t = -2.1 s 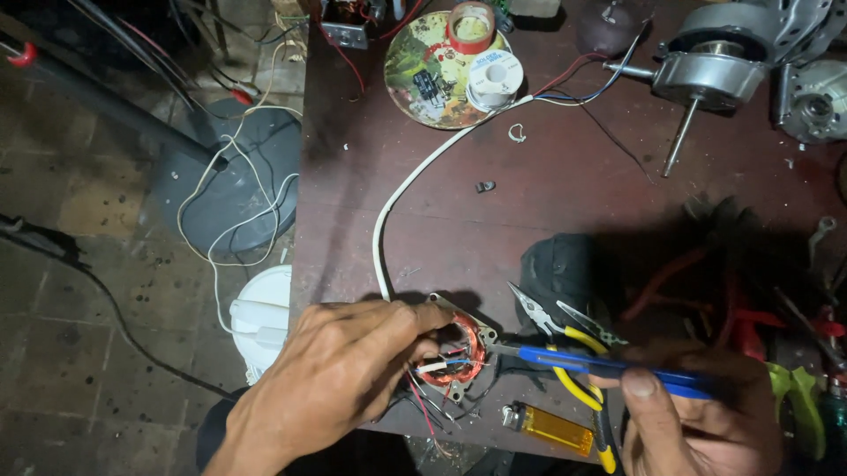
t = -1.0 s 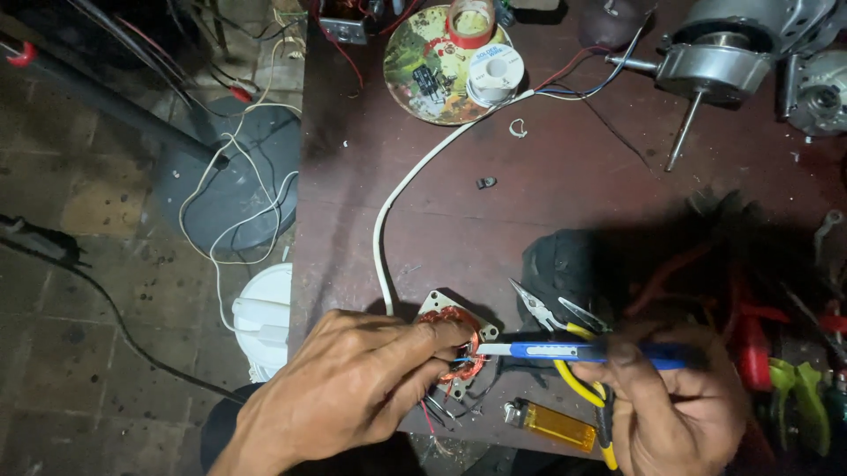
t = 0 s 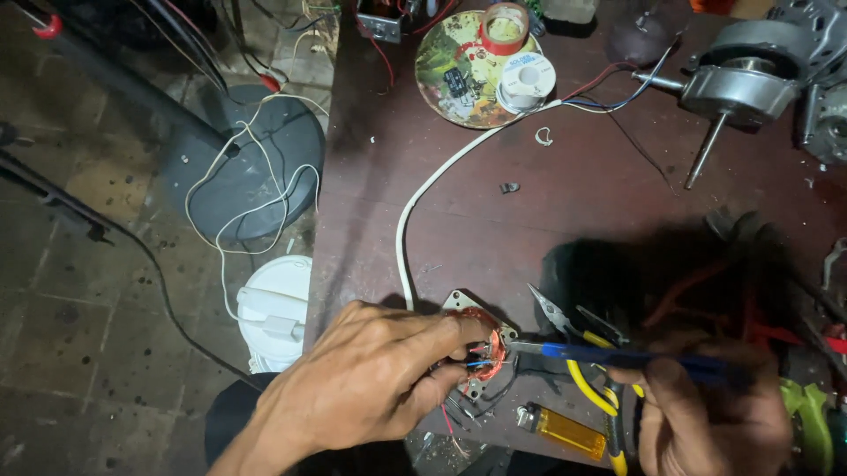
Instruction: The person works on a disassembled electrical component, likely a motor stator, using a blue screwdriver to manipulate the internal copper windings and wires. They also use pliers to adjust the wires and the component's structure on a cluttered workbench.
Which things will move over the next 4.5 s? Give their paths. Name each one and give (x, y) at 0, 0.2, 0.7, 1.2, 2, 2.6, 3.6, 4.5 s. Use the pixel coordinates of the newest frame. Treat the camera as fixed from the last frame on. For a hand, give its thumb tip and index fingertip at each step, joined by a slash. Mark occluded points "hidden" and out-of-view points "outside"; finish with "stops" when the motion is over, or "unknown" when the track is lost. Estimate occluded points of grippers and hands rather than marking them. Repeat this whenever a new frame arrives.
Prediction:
blue utility knife: (627, 360) (629, 360) (634, 363) (640, 363) (645, 366) (619, 388) (616, 406) (610, 413)
left hand: (459, 370)/(486, 332) (453, 368)/(482, 333) (456, 350)/(483, 317) (454, 349)/(484, 320) (468, 345)/(483, 321) (469, 341)/(479, 328) (475, 346)/(482, 325) (449, 372)/(472, 329)
right hand: (662, 364)/(699, 357) (662, 364)/(698, 360) (667, 370)/(707, 363) (675, 367)/(714, 361) (676, 369)/(720, 368) (630, 399)/(692, 379) (625, 419)/(673, 408) (611, 431)/(663, 413)

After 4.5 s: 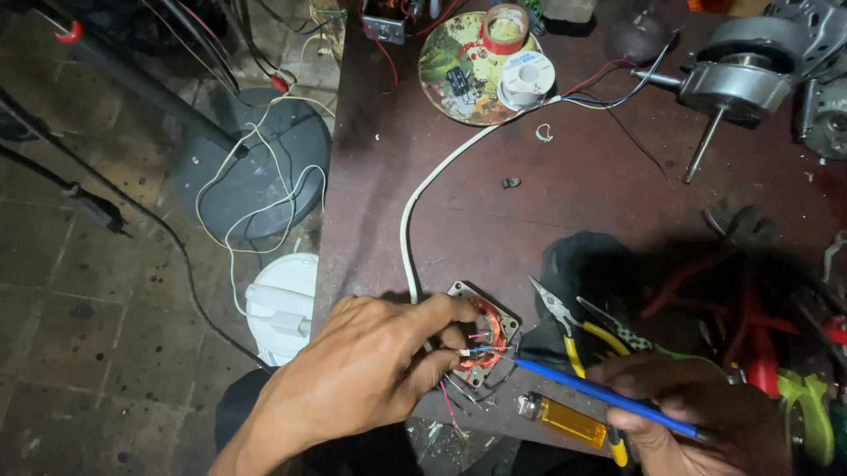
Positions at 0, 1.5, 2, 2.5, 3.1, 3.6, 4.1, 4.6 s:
blue utility knife: (606, 394) (623, 402) (603, 399) (601, 403) (626, 403) (604, 415) (678, 376) (652, 375)
left hand: (451, 356)/(472, 314) (447, 347)/(485, 311) (418, 367)/(442, 341) (441, 435)/(443, 412) (452, 456)/(455, 427) (461, 438)/(472, 431) (453, 444)/(460, 437) (391, 448)/(372, 410)
right hand: (607, 412)/(657, 393) (643, 422)/(660, 405) (620, 404)/(641, 406) (625, 426)/(684, 412) (644, 431)/(722, 420) (649, 470)/(678, 442) (710, 378)/(740, 371) (682, 388)/(745, 380)

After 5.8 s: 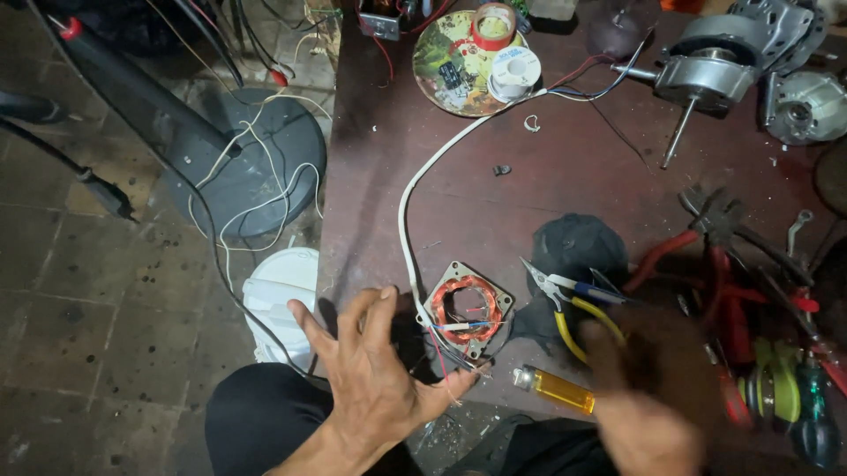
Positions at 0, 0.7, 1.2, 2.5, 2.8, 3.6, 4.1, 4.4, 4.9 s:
blue utility knife: (617, 299) (624, 309) (624, 309) (624, 309) (624, 309) (624, 309) (613, 305) (659, 350) (649, 372)
copper-wound motor stator with leads: (466, 309) (468, 310) (474, 311) (477, 311) (480, 311) stops
left hand: (475, 369)/(391, 295) (462, 365)/(404, 311) (463, 359)/(412, 322) (452, 344)/(410, 317) (448, 337)/(414, 315) (476, 352)/(417, 315) (478, 364)/(418, 319) (476, 359)/(418, 318) (478, 367)/(418, 323)
right hand: (602, 326)/(621, 318) (509, 336)/(509, 316) (512, 330)/(505, 318) (526, 325)/(527, 313) (535, 320)/(536, 304) (554, 316)/(551, 306) (648, 301)/(645, 294) (645, 340)/(661, 320) (664, 384)/(682, 369)

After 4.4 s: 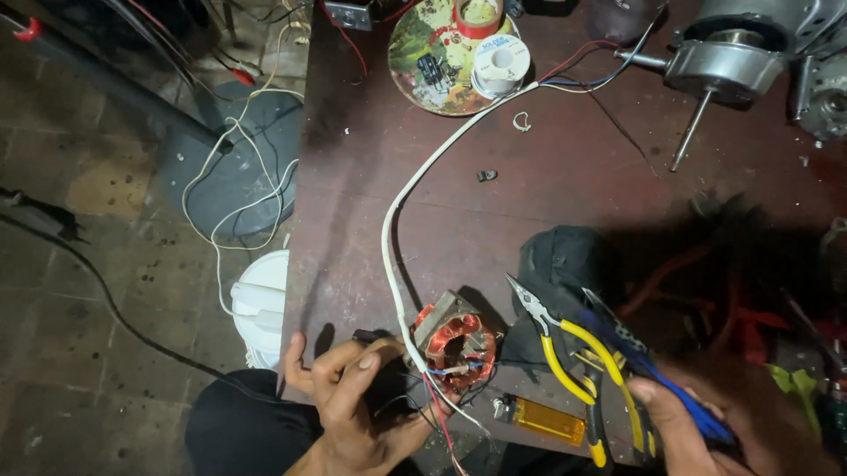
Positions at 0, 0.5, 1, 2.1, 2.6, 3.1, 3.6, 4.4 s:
blue utility knife: (659, 377) (646, 403) (689, 418) (607, 413) (604, 413) (624, 436) (607, 407) (597, 415)
right hand: (639, 376)/(658, 354) (656, 433)/(679, 416) (700, 445)/(730, 440) (602, 420)/(629, 408) (595, 423)/(629, 412) (616, 446)/(645, 421) (597, 421)/(613, 397) (590, 440)/(602, 408)

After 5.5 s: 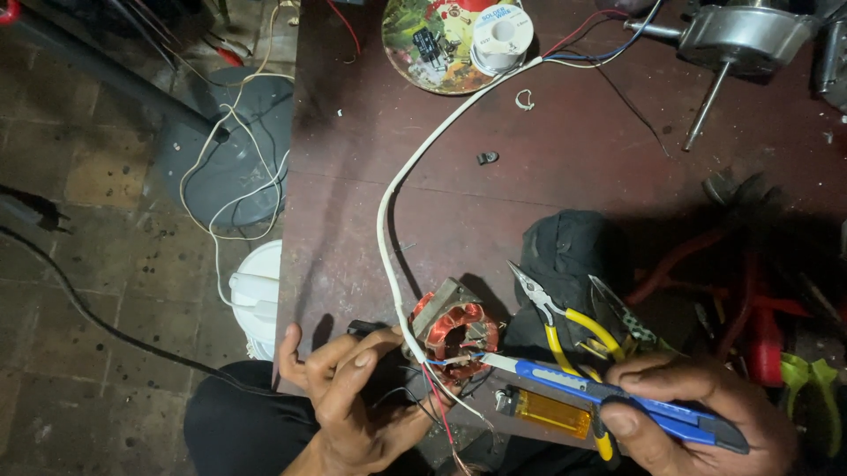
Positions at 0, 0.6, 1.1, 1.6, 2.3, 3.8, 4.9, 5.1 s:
blue utility knife: (614, 398) (607, 405) (609, 400) (638, 404) (629, 403) (587, 409) (626, 402) (625, 403)
right hand: (607, 402)/(627, 385) (598, 410)/(622, 395) (603, 407)/(619, 391) (631, 414)/(650, 387) (615, 411)/(638, 387) (591, 453)/(613, 418) (613, 415)/(646, 396) (612, 413)/(647, 402)

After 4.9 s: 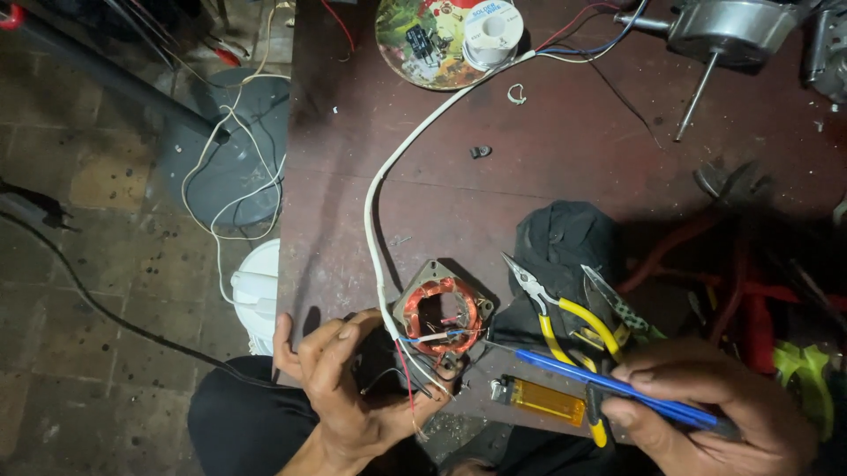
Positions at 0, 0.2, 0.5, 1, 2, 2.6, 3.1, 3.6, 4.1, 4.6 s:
blue utility knife: (614, 385) (613, 386) (600, 383) (609, 366) (573, 403) (573, 402) (577, 391) (587, 394) (593, 390) (595, 385)
right hand: (602, 398)/(633, 378) (601, 396)/(634, 383) (592, 397)/(622, 385) (610, 374)/(637, 356) (588, 457)/(582, 417) (602, 467)/(585, 421) (599, 440)/(595, 403) (585, 423)/(608, 404) (579, 425)/(603, 397) (582, 402)/(615, 382)

